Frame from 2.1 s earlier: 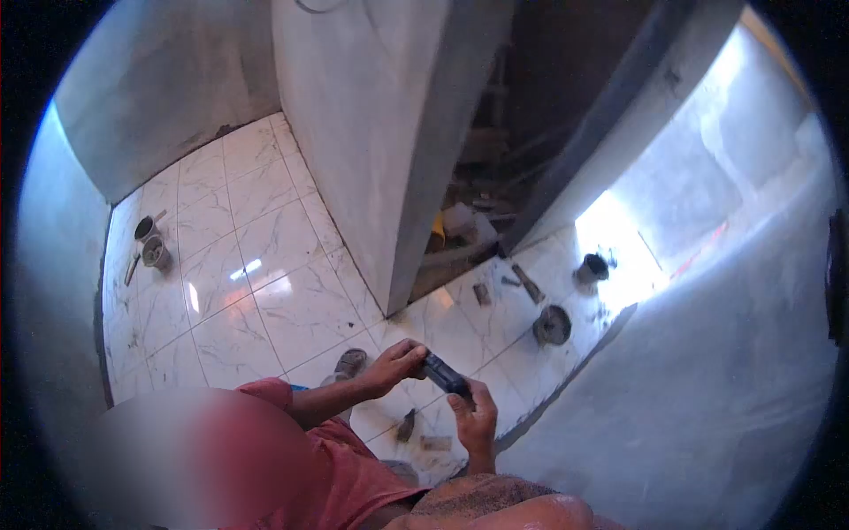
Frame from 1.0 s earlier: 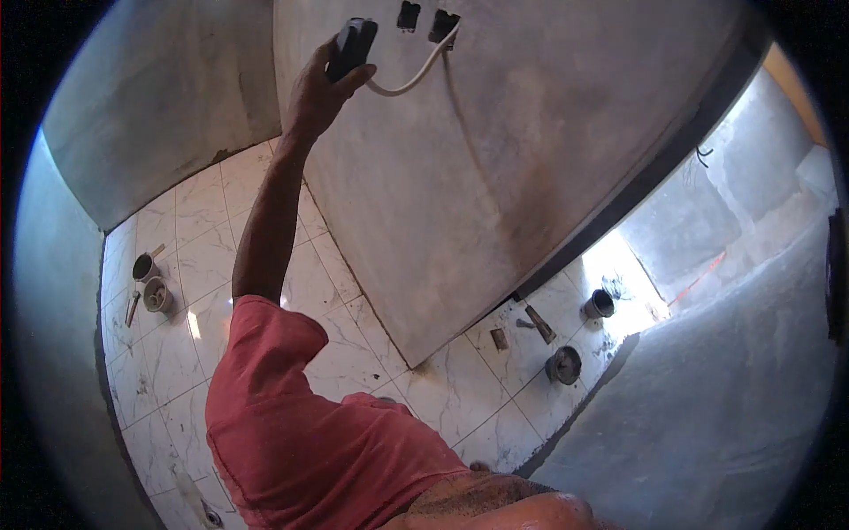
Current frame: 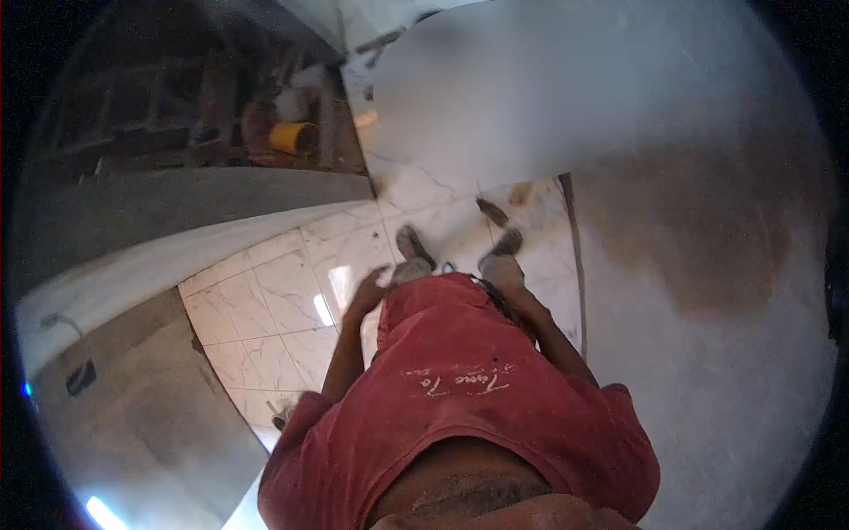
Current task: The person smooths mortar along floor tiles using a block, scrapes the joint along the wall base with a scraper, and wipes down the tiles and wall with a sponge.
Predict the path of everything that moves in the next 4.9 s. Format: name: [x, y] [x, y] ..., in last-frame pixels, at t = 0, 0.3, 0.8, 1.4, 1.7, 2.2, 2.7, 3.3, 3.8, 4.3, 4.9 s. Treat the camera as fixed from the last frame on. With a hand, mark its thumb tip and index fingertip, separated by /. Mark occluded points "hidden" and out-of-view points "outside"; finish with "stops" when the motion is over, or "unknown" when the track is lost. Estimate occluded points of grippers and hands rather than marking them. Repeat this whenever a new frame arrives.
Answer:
flat pale rectangular smoothing block: [520, 193] [521, 192] [522, 189] [524, 186] [552, 177] [571, 187] [563, 175] [567, 185] [564, 179] stops
left hand: [395, 279]/[388, 263] [447, 307]/[440, 297] [472, 258]/[472, 256] [524, 201]/[522, 184] [555, 185]/[552, 178] [570, 189]/[570, 188] [566, 178]/[564, 178] [568, 186]/[566, 185] [567, 182]/[565, 182] [563, 176]/[563, 174] [565, 174]/[564, 174]
right hand: [494, 295]/[494, 290] [520, 306]/[522, 304] [535, 250]/[535, 250] [523, 202]/[519, 192] [520, 196]/[515, 185] stops

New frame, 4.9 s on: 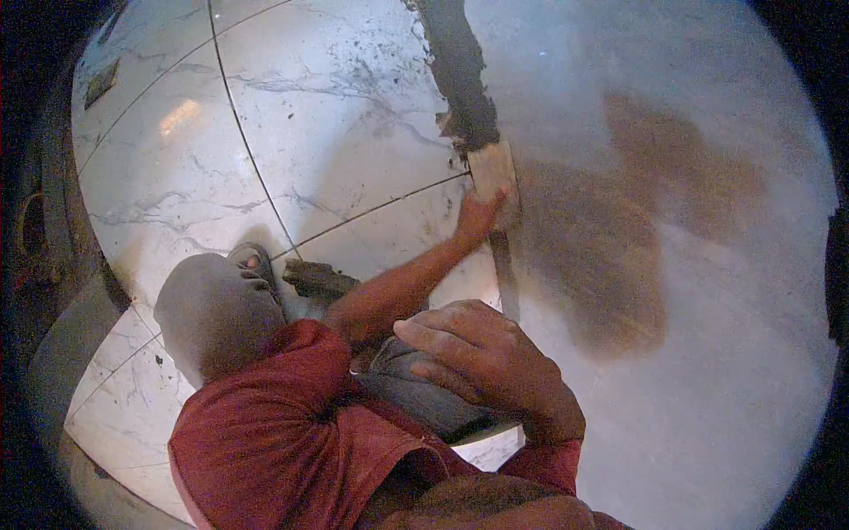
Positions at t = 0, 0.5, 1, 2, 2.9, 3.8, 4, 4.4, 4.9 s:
flat pale rectangular smoothing block: [494, 179] [490, 150] [464, 66] outside [467, 85] [516, 230] [514, 221] [482, 120] [463, 117]
left hand: [506, 177]/[497, 174] [499, 147]/[486, 147] [479, 71]/[467, 75] [454, 6]/[441, 15] [481, 90]/[467, 90] [505, 231]/[509, 211] [501, 220]/[508, 200] [473, 129]/[475, 118] [463, 132]/[462, 118]

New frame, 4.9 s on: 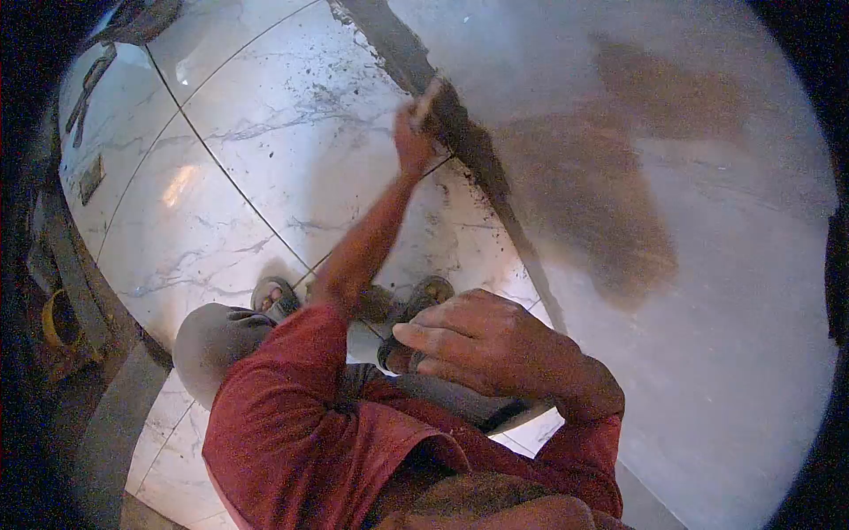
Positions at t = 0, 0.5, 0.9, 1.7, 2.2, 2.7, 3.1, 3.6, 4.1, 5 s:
flat pale rectangular smoothing block: [427, 105] [508, 202] [433, 99] [462, 198] [416, 160] [390, 154] [370, 102] [370, 4] [452, 117] [368, 26]
left hand: [432, 118]/[426, 106] [492, 204]/[494, 188] [436, 117]/[431, 103] [462, 207]/[443, 183] [408, 157]/[407, 154] [389, 150]/[384, 139] [373, 105]/[360, 102] [370, 14]/outside [445, 136]/[444, 106] [376, 40]/[368, 20]
right hand: [430, 371]/[404, 333] [422, 372]/[395, 337] [440, 381]/[416, 346] [413, 369]/[376, 338] [388, 325]/[367, 289] [378, 335]/[357, 296] [391, 344]/[366, 305] [437, 357]/[411, 315] [444, 362]/[417, 322] [450, 369]/[426, 329]

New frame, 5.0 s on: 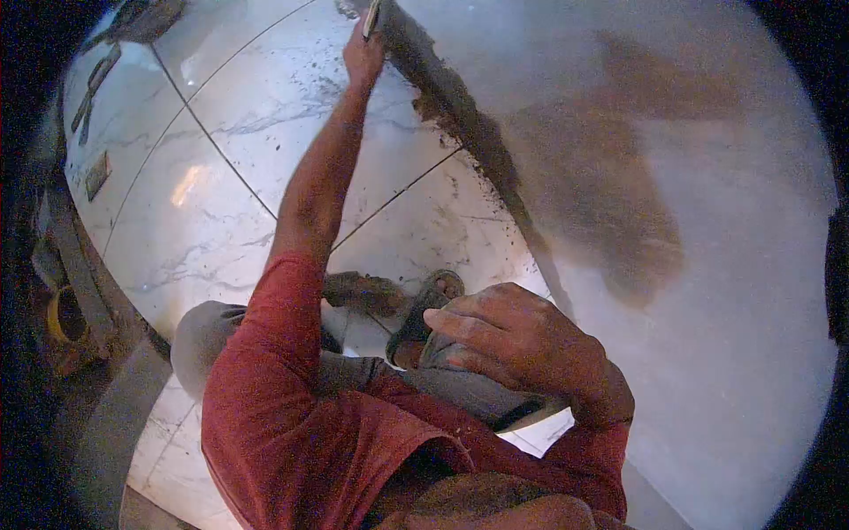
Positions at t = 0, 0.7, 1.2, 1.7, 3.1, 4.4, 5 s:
flat pale rectangular smoothing block: [373, 19] [517, 209] [352, 29] [364, 10] [383, 22] [407, 59] [465, 133]
left hand: [381, 32]/[372, 12] [509, 214]/[510, 189] [357, 35]/[347, 25] [367, 19]/[361, 8] [377, 30]/[376, 16] [390, 69]/[400, 50] [446, 140]/[456, 122]
right hand: [459, 358]/[433, 315] [464, 357]/[438, 315] [465, 359]/[437, 316] [462, 350]/[436, 306] [460, 344]/[432, 300] [449, 346]/[419, 302] [445, 346]/[415, 304]

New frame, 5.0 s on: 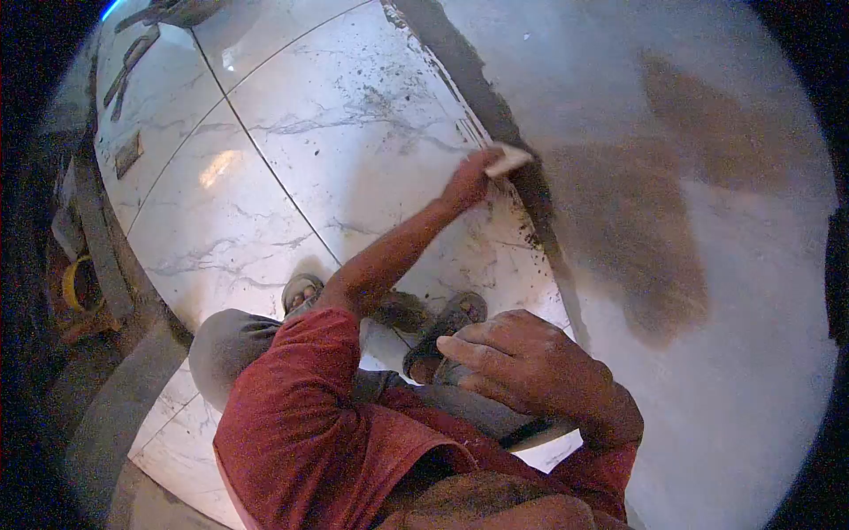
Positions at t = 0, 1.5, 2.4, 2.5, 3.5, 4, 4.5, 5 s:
flat pale rectangular smoothing block: [507, 160] [462, 116] [480, 138] [498, 164] [516, 197] [505, 177] [537, 253] [516, 201]
left hand: [487, 166]/[499, 149] [465, 127]/[466, 105] [474, 145]/[479, 122] [490, 172]/[495, 149] [506, 205]/[517, 190] [502, 193]/[508, 172] [525, 259]/[542, 243] [506, 209]/[518, 193]
right hand: [470, 384]/[448, 344] [494, 402]/[478, 368] [494, 406]/[478, 374] [495, 407]/[479, 375] [495, 413]/[478, 383] [490, 412]/[476, 382] [490, 413]/[476, 380] [493, 422]/[478, 392]

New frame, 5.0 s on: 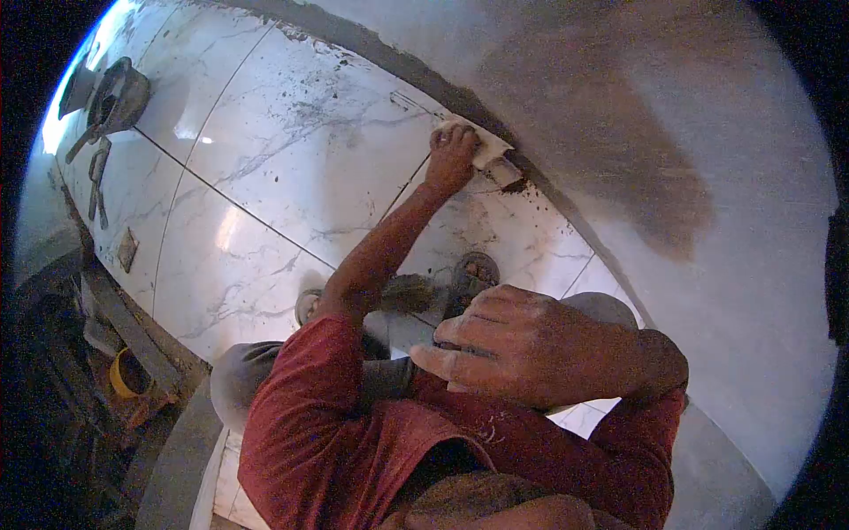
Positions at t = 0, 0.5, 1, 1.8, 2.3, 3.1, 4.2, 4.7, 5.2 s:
flat pale rectangular smoothing block: [478, 144] [482, 152] [495, 164] [484, 140] [519, 203] [354, 141] [295, 130] stops
left hand: [472, 156]/[475, 136] [474, 165]/[481, 146] [482, 167]/[492, 149] [478, 156]/[477, 138] [511, 208]/[520, 189] [343, 137]/[326, 133] [299, 131]/[281, 112] [275, 136]/[267, 104] [191, 258]/[164, 256]
right hand: [468, 384]/[429, 351] [474, 384]/[437, 352] [469, 384]/[431, 352] [451, 389]/[411, 356] [451, 387]/[410, 358] [427, 380]/[367, 349] [344, 308]/[319, 273] [337, 191]/[331, 165] [293, 83]/[297, 65]

